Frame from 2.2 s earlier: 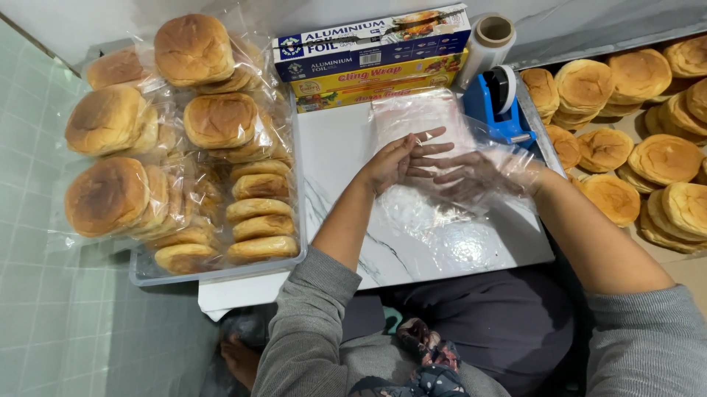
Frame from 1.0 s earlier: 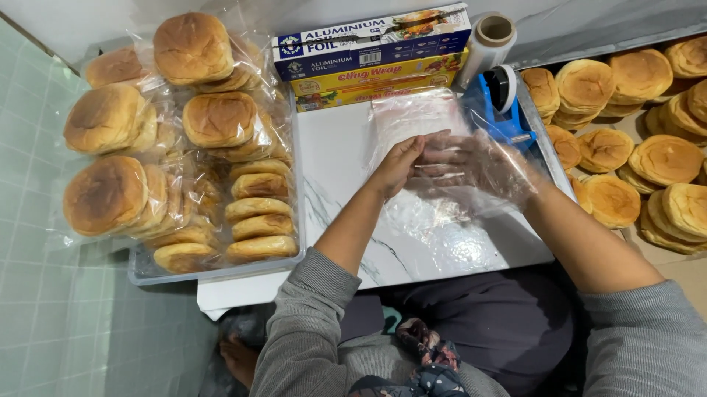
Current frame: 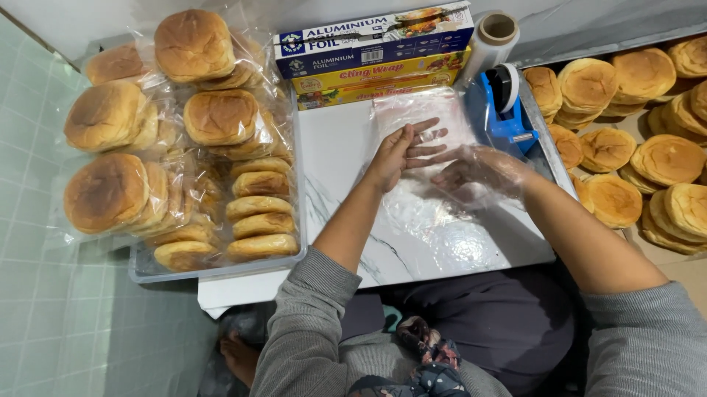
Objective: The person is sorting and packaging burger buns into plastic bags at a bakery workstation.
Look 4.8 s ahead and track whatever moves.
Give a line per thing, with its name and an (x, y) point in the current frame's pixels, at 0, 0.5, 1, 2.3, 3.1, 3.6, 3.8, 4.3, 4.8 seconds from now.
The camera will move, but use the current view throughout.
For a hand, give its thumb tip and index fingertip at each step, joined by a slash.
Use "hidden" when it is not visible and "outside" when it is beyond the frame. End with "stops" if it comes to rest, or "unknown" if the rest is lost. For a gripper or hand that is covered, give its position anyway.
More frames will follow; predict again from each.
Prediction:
clear plastic bag: (462, 168) (464, 162) (470, 151) (433, 134) (427, 129) (428, 132) (430, 134) (463, 157) (456, 153)
golden burger bun: (688, 208) (688, 208) (688, 208) (688, 208) (688, 208) (581, 139) (549, 119) (471, 162) (440, 154)
left hand: (411, 121)/(437, 121) (424, 129)/(447, 130) (426, 138)/(422, 106) (391, 118)/(404, 106) (379, 116)/(397, 106) (381, 118)/(401, 111) (388, 119)/(405, 114) (424, 139)/(432, 136) (432, 155)/(426, 133)
right hand: (461, 148)/(431, 161) (455, 169)/(432, 156) (482, 143)/(450, 112) (617, 95)/(612, 81) unknown

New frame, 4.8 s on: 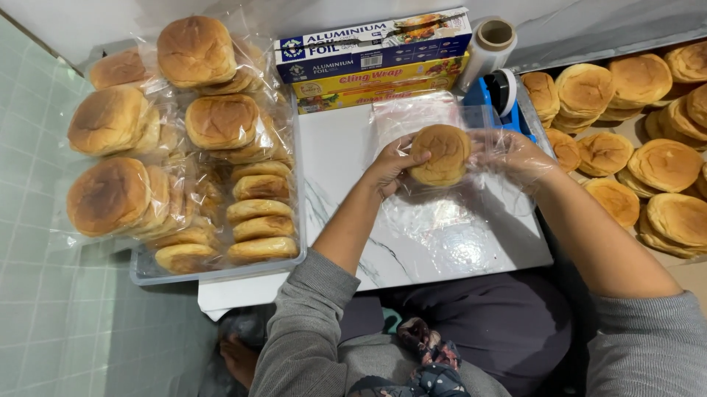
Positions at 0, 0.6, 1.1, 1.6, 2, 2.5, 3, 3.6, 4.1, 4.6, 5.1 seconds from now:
clear plastic bag: (455, 154) (458, 163) (443, 150) (420, 124) (437, 131) (442, 150) (439, 148) (435, 135) (436, 142) (437, 152) (436, 151)
golden burger bun: (440, 156) (439, 159) (418, 149) (408, 136) (428, 145) (438, 161) (434, 158) (431, 136) (433, 145) stops
left hand: (431, 157)/(425, 135) (437, 165)/(433, 135) (422, 147)/(415, 132) (405, 133)/(400, 122) (425, 143)/(422, 128) (416, 129)/(423, 126) (404, 121)/(411, 123) (395, 121)/(402, 131) (409, 134)/(399, 149) (407, 151)/(400, 162) (409, 149)/(403, 161)
right hand: (470, 161)/(466, 134) (461, 157)/(463, 141) (503, 124)/(480, 125) (497, 122)/(499, 114) (449, 152)/(460, 132) (446, 160)/(453, 139) (478, 131)/(476, 128) (475, 129)/(476, 132) (480, 137)/(479, 147) (468, 166)/(488, 168) (440, 174)/(433, 158)

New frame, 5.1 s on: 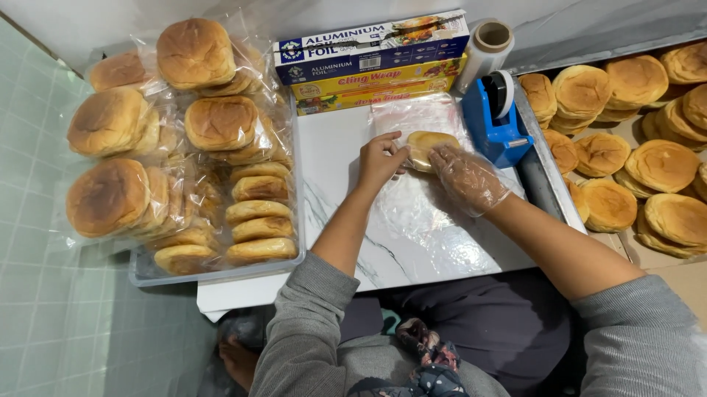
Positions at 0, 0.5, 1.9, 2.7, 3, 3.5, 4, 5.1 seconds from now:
clear plastic bag: (434, 152) (449, 137) (429, 162) (252, 171) (185, 195) (252, 202) (241, 207) (243, 208)
golden burger bun: (432, 151) (447, 136) (428, 162) (251, 174) (184, 199) (253, 204) (241, 207) (243, 208)
left hand: (408, 150)/(401, 162) (413, 134)/(402, 116) (430, 167)/(429, 142) (231, 178)/(231, 161) (176, 200)/(137, 171) (239, 205)/(195, 185) (233, 206)/(238, 182) (410, 211)/(418, 196)
right hand: (438, 175)/(431, 159) (457, 151)/(456, 136) (513, 112)/(504, 114) (417, 171)/(414, 162) (414, 164)/(410, 160) (429, 186)/(423, 167) (429, 187)/(424, 166) (444, 157)/(444, 150)

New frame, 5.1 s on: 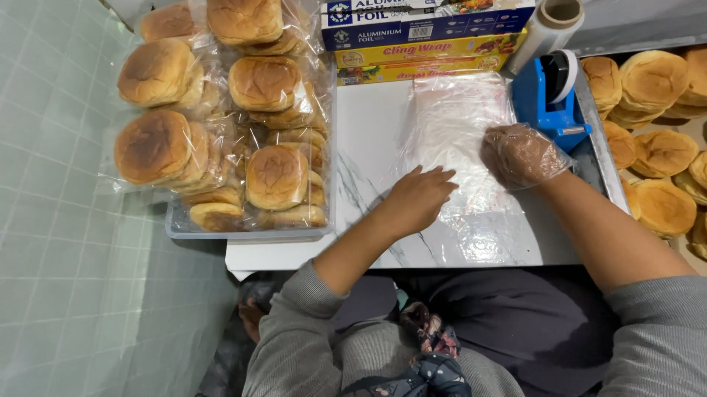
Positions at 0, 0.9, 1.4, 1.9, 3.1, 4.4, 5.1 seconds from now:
clear plastic bag: (458, 149) (469, 150) (466, 157) (464, 158) (474, 148) (480, 147) (483, 145)
left hand: (446, 199)/(456, 185) (467, 146)/(483, 128) (483, 158)/(482, 137) (488, 162)/(486, 125) (462, 138)/(449, 142) (468, 142)/(454, 141) (474, 145)/(465, 143)
right hand: (484, 146)/(485, 139) (532, 120)/(526, 120) (498, 146)/(486, 129) (498, 141)/(492, 140) (500, 144)/(509, 135) (519, 129)/(519, 131) (509, 138)/(508, 132)

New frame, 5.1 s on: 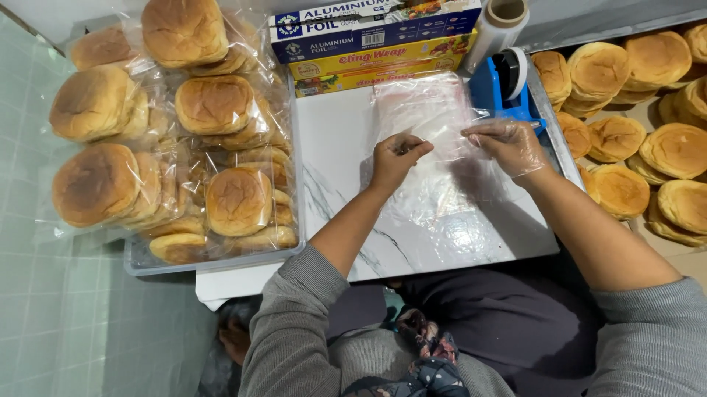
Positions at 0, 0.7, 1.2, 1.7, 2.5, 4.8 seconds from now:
clear plastic bag: (444, 143) (466, 132) (468, 154) (470, 161) (476, 164) (421, 131)
golden burger bun: (685, 205) (685, 205) (685, 205) (685, 205) (685, 205) (687, 132)
left hand: (434, 146)/(426, 144) (416, 132)/(424, 128) (426, 139)/(437, 130) (421, 137)/(443, 142) (423, 139)/(443, 144) (377, 127)/(401, 111)
right hand: (466, 137)/(465, 130) (521, 99)/(482, 92) (492, 120)/(450, 124) (463, 146)/(439, 129) (478, 131)/(430, 130) (691, 61)/(678, 39)

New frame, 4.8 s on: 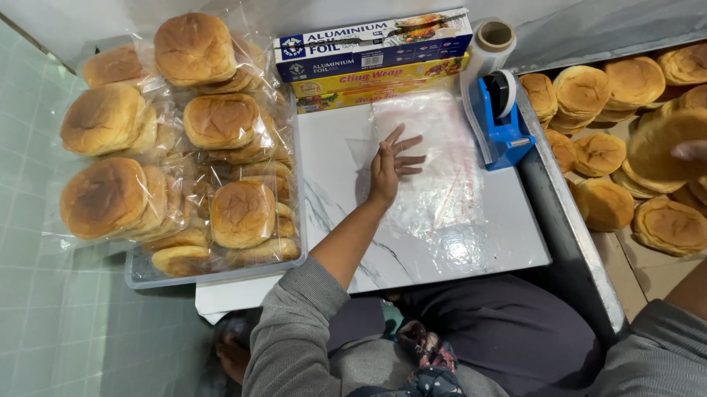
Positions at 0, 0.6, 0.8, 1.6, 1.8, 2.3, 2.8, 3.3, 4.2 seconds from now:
clear plastic bag: (420, 146) (449, 155) (454, 164) (460, 175) (452, 164) (418, 129) (437, 141) (444, 162) (435, 152)
golden burger bun: (668, 147) (483, 157) (467, 169) (437, 175) (431, 165) (404, 143) (425, 153) (444, 175) (432, 150)
left hand: (378, 142)/(400, 127) (402, 141)/(418, 140) (428, 157)/(429, 149) (443, 187)/(437, 165) (439, 175)/(429, 160) (412, 149)/(403, 138) (422, 157)/(420, 145) (416, 145)/(423, 144) (402, 137)/(404, 152)
right hand: (668, 83)/(655, 62) (497, 150)/(495, 130) (480, 158)/(481, 140) (451, 167)/(451, 146) (480, 143)/(471, 138) (486, 133)/(497, 115) (449, 154)/(458, 140) (454, 168)/(459, 152) (469, 148)/(469, 142)

